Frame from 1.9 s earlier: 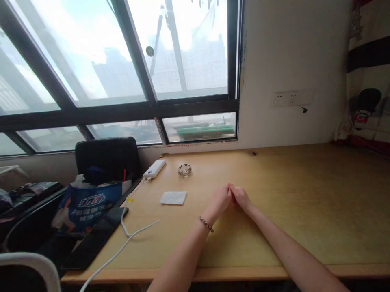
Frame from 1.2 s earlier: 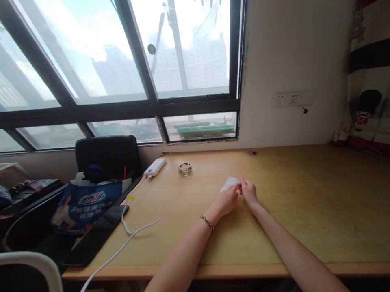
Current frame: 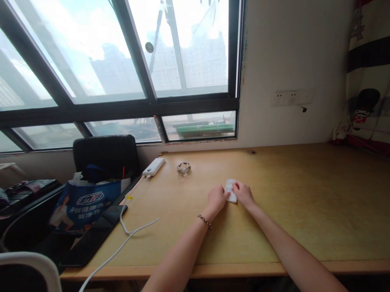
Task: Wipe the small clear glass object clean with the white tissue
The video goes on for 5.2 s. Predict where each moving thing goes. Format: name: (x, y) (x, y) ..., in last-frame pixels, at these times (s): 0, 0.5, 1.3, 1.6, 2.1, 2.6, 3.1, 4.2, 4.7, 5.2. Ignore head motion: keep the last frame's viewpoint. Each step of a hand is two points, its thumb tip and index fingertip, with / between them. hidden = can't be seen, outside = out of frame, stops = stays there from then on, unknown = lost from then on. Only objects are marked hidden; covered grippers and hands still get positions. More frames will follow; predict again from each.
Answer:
white tissue: (232, 190) (228, 182) (232, 187) (233, 187) (232, 186) (233, 182) (229, 185) (239, 188) (234, 190) (233, 190)
small clear glass ashtray: (184, 169) (184, 169) (184, 169) (184, 169) (184, 169) (184, 169) (184, 167) (234, 178) (228, 183) (225, 181)
left hand: (229, 193)/(224, 193) (240, 196)/(242, 197) (226, 182)/(225, 182) (226, 182)/(227, 181) (226, 182)/(226, 181) (202, 173)/(203, 175) (189, 172)/(186, 171) (233, 190)/(225, 177) (225, 184)/(224, 186) (227, 185)/(220, 185)
right hand: (233, 185)/(233, 189) (234, 181)/(234, 184) (234, 183)/(233, 180) (234, 183)/(234, 181) (235, 181)/(235, 182) (236, 181)/(236, 181) (232, 183)/(232, 183) (239, 177)/(235, 183) (236, 179)/(232, 186) unknown

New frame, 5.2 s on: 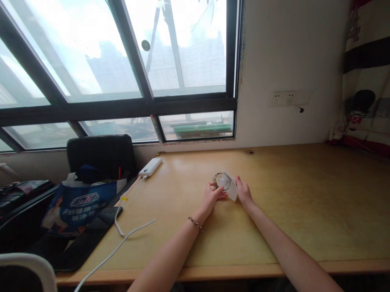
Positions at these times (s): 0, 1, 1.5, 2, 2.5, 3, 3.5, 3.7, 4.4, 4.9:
white tissue: (230, 191) (229, 192) (224, 200) (226, 197) (227, 196) (228, 194) (228, 196) (228, 197) (229, 198) (231, 193)
small clear glass ashtray: (222, 182) (224, 188) (226, 190) (228, 186) (227, 186) (228, 186) (229, 183) (228, 183) (225, 187) (229, 183)
left hand: (224, 186)/(217, 185) (227, 192)/(224, 188) (222, 185)/(224, 191) (227, 188)/(228, 187) (218, 182)/(227, 187) (218, 184)/(231, 185) (226, 187)/(230, 184) (222, 184)/(230, 183) (215, 179)/(226, 184) (229, 192)/(232, 187)

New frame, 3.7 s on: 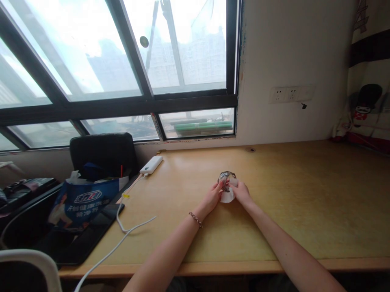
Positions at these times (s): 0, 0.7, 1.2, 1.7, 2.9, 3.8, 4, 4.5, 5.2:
left hand: (222, 181)/(230, 181) (215, 177)/(226, 182) (229, 189)/(232, 185) (226, 186)/(229, 184) (228, 187)/(229, 185) (225, 185)/(226, 184) (232, 192)/(231, 183) (223, 183)/(229, 184) (222, 181)/(229, 189)
right hand: (229, 183)/(228, 183) (230, 183)/(229, 185) (227, 185)/(226, 186) (227, 184)/(228, 186) (229, 186)/(230, 190) (228, 184)/(229, 191) (229, 183)/(229, 190) (235, 182)/(233, 182) (230, 184)/(230, 187)

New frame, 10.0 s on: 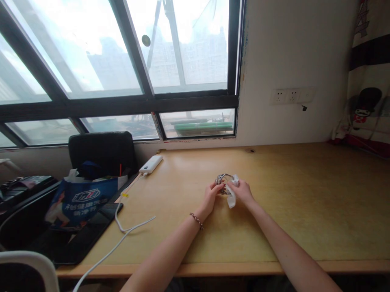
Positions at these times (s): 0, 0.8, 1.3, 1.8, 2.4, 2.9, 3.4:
small clear glass ashtray: (224, 184) (228, 182) (227, 184) (229, 182) (227, 188) (227, 187) (233, 177)
left hand: (223, 185)/(226, 182) (230, 189)/(231, 182) (225, 185)/(231, 186) (231, 190)/(233, 183) (226, 185)/(229, 195) (221, 182)/(227, 189) (235, 197)/(236, 193)

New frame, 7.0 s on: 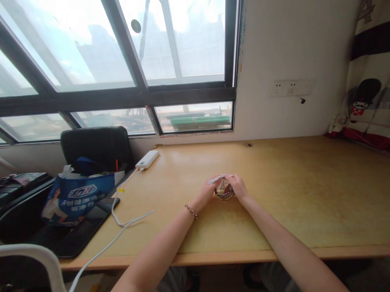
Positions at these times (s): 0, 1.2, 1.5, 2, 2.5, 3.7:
white tissue: (216, 179) (221, 182) (223, 178) (217, 171) (219, 173) (221, 175)
small clear glass ashtray: (224, 188) (228, 176) (227, 175) (225, 177) stops
left hand: (222, 178)/(227, 177) (224, 183)/(229, 180) (230, 187)/(232, 185) (228, 188)/(225, 183) (230, 191)/(230, 186) (225, 183)/(224, 192)
right hand: (227, 175)/(227, 178) (233, 171)/(231, 170) (231, 172)/(228, 171) (231, 173)/(226, 174) stops

